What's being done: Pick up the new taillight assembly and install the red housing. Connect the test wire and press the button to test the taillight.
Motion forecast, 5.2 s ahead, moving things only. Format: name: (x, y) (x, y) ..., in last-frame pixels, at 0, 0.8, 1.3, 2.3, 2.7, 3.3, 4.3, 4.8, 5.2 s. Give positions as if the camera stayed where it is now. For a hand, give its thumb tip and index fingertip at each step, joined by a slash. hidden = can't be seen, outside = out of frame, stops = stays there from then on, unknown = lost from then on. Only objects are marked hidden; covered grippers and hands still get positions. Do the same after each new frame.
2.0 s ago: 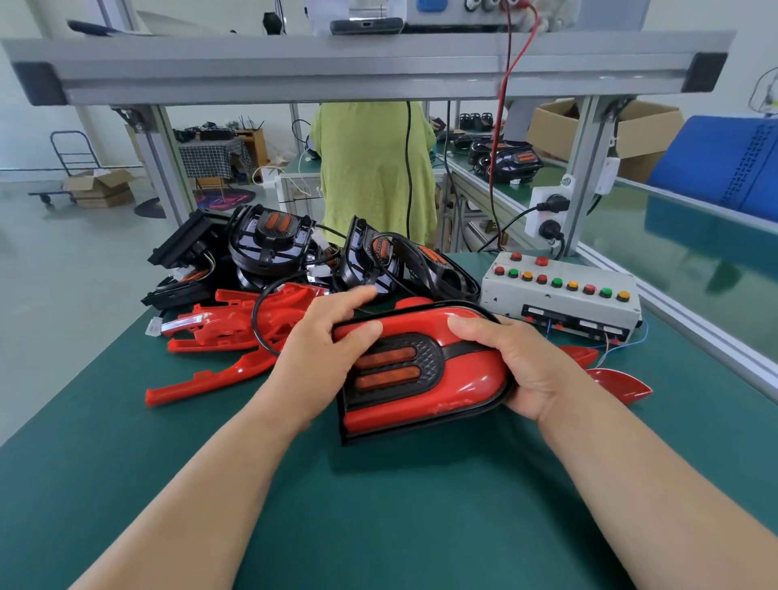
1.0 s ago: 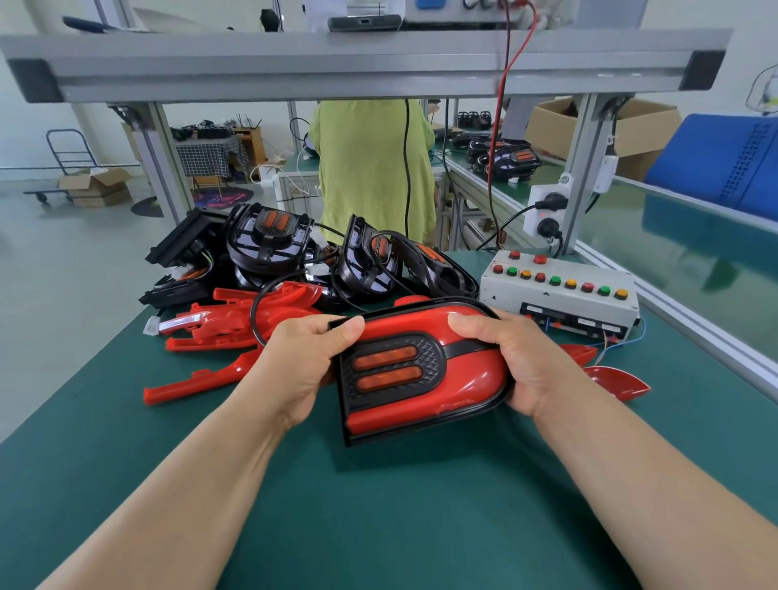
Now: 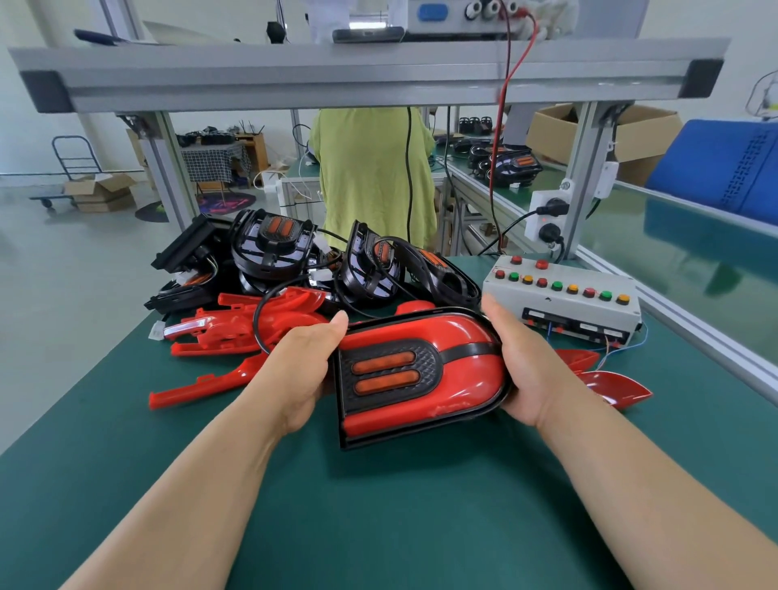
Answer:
red and black taillight: (419, 376) (415, 417) stops
multicolored test wire with white connector: hidden (495, 360) (496, 358) (445, 333) (459, 319) (457, 317) (443, 324) stops
left hand: (345, 314)/(372, 341) (368, 333)/(381, 357) (262, 313)/(256, 305) (305, 309)/(320, 283) (310, 312)/(325, 284) (364, 309)/(362, 276) (425, 335)/(434, 331) (431, 337)/(435, 331) (412, 313)/(426, 311)
right hand: (474, 291)/(442, 315) (528, 295)/(521, 297) (477, 366)/(496, 362) (437, 335)/(424, 333) (448, 321)/(439, 321) (443, 321)/(438, 311) (435, 331)/(427, 316) (443, 322)/(434, 317) (454, 327)/(437, 307)

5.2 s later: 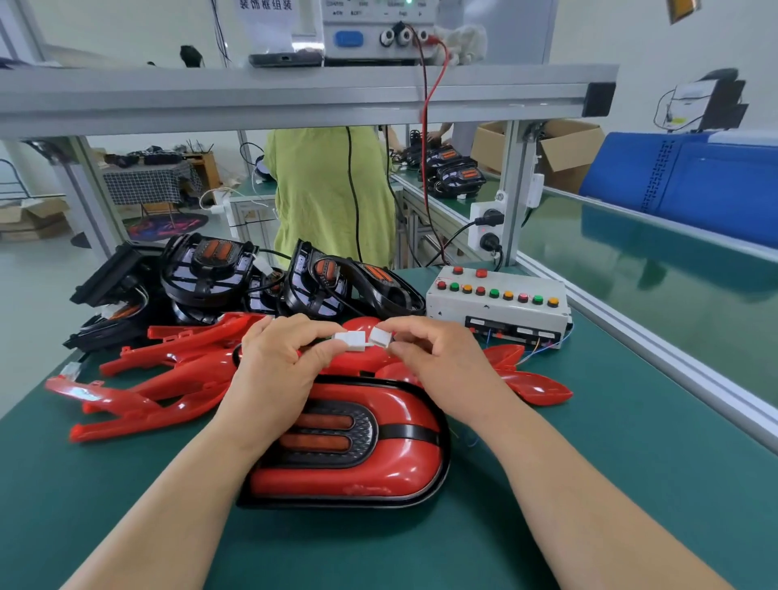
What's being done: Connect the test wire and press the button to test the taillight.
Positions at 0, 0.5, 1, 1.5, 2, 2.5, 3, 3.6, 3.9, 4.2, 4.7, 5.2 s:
multicolored test wire with white connector: (382, 337) (381, 337) (374, 354) stops
left hand: (345, 333)/(360, 330) (339, 333)/(349, 344) (341, 352)/(349, 336) (348, 351)/(349, 344) (359, 358)/(358, 348) (323, 350)/(329, 337) (325, 353)/(330, 349) stops
right hand: (391, 343)/(372, 324) (388, 347)/(379, 333) (378, 363)/(371, 346) (375, 360)/(366, 348) (372, 367)/(363, 339) (393, 328)/(388, 334) (409, 321)/(435, 330) (404, 320)/(430, 316) (403, 324)/(430, 316) (407, 321)/(428, 315) (452, 305)/(472, 277) (452, 312)/(471, 276)

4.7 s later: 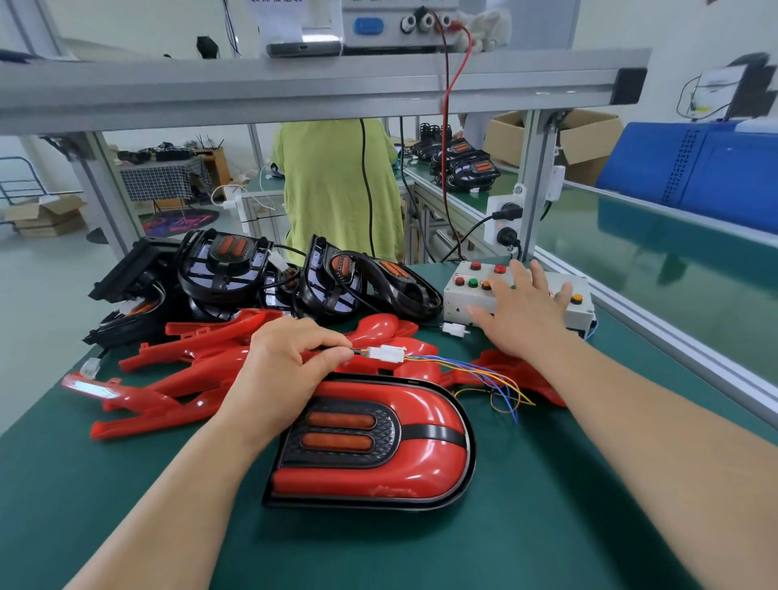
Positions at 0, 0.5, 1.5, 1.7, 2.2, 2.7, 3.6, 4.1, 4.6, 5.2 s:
multicolored test wire with white connector: (395, 355) (395, 355) (396, 356) (397, 355) (397, 356) (396, 356) (393, 352) (385, 352) (388, 355) (415, 357)
left hand: (346, 353)/(351, 351) (347, 352)/(352, 350) (347, 352)/(353, 352) (349, 352)/(353, 352) (347, 354)/(353, 354) (348, 353)/(354, 353) (362, 342)/(360, 333) (372, 356)/(369, 352) (374, 359)/(371, 358) (348, 355)/(336, 383)
right hand: (471, 302)/(491, 273) (470, 308)/(490, 272) (468, 316)/(485, 273) (467, 313)/(485, 271) (468, 319)/(484, 273) (469, 317)/(486, 274) (389, 356)/(387, 350) (380, 361)/(376, 345) (385, 365)/(383, 356) (410, 356)/(414, 326)

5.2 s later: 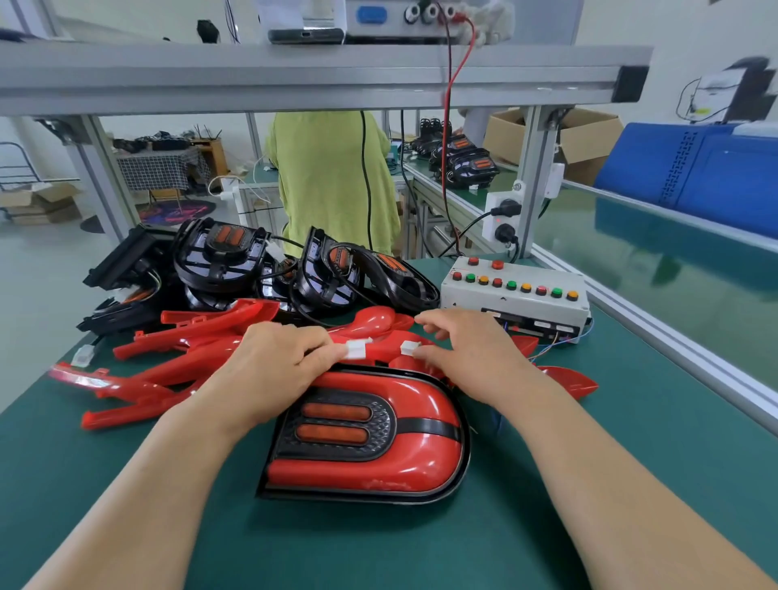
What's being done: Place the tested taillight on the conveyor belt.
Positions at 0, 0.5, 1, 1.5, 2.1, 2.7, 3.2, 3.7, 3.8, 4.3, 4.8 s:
red and black taillight: (366, 433) (347, 416) (252, 258) (283, 263) (360, 291) (384, 277) (437, 262) (628, 241) (710, 235) outside hidden
left hand: (345, 346)/(332, 373) (338, 315)/(296, 360) (205, 248)/(248, 259) (228, 263)/(274, 262) (297, 292)/(323, 313) (319, 301)/(355, 303) (357, 292)/(396, 287) (496, 274)/(548, 271) (555, 265)/(614, 272) outside outside
right hand: (407, 348)/(411, 319) (416, 334)/(411, 318) (368, 357)/(366, 296) (379, 326)/(372, 333) (418, 297)/(387, 290) (425, 281)/(399, 276) (486, 273)/(456, 257) (670, 259)/(640, 234) (747, 259)/(715, 227) outside unknown

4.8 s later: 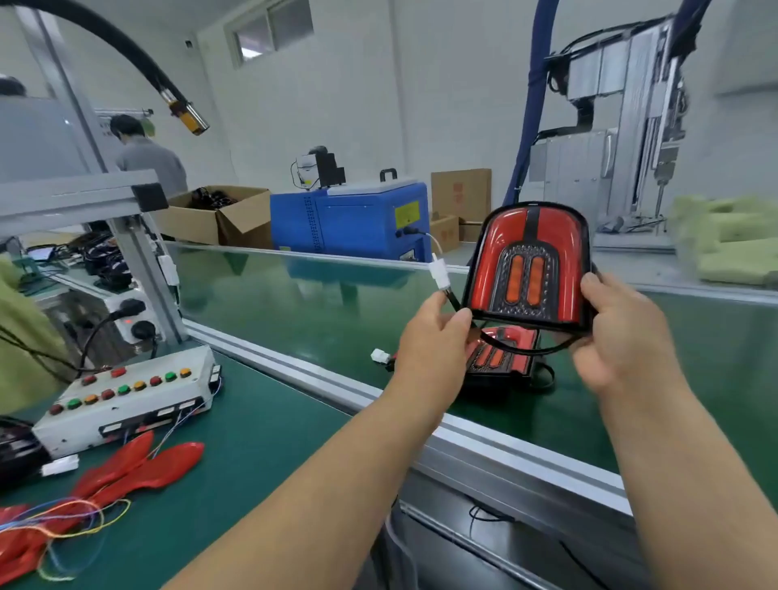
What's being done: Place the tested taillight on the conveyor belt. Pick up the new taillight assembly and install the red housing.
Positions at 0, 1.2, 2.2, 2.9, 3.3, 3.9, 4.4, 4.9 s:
red and black taillight: (529, 268) (594, 371) (555, 380) hidden hidden hidden hidden hidden
black taillight assembly with exposed LED board: (17, 450) (17, 450) (17, 450) (17, 450) (17, 450) outside outside outside
left hand: (465, 311)/(466, 284) (539, 375)/(528, 360) (181, 389)/(193, 375) outside outside outside outside outside
right hand: (579, 278)/(558, 261) (635, 395)/(647, 354) (282, 348)/(268, 321) outside outside outside outside outside

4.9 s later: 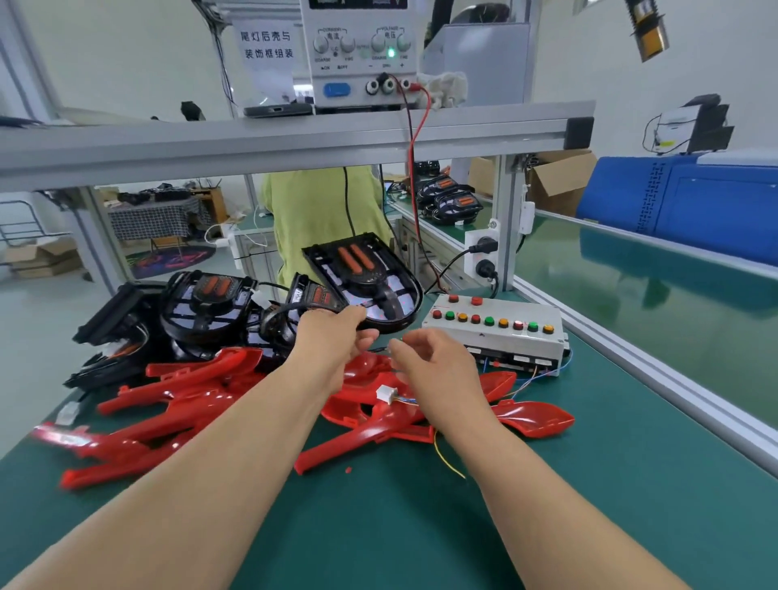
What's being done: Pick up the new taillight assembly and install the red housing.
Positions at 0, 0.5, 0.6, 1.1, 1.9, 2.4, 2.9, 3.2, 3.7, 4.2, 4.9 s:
black taillight assembly with exposed LED board: (363, 280) (356, 313) (358, 320) (355, 311) (306, 476) (331, 473) (331, 470) (329, 470) (327, 469) (324, 452) (344, 378)
red spoon-shaped housing piece: (361, 365) (361, 365) (361, 365) (361, 365) (361, 365) (361, 365) (361, 365) (361, 365) (342, 369) (337, 363) (342, 398)
left hand: (360, 310)/(357, 317) (355, 363)/(363, 360) (334, 360)/(346, 366) (247, 372)/(276, 369) (207, 398)/(221, 388) (212, 393)/(219, 391) (199, 371)/(194, 358) (283, 375)/(284, 363) (318, 400)/(326, 380) (278, 376)/(291, 374) (261, 416)/(283, 403)
right hand: (392, 339)/(398, 338) (397, 327)/(357, 335) (403, 325)/(366, 331) (426, 316)/(388, 315) (357, 433)/(331, 438) (380, 434)/(364, 428) (385, 436)/(369, 439) (386, 439)/(372, 442) (383, 438)/(372, 443) (390, 431)/(363, 408) (391, 352)/(370, 358)

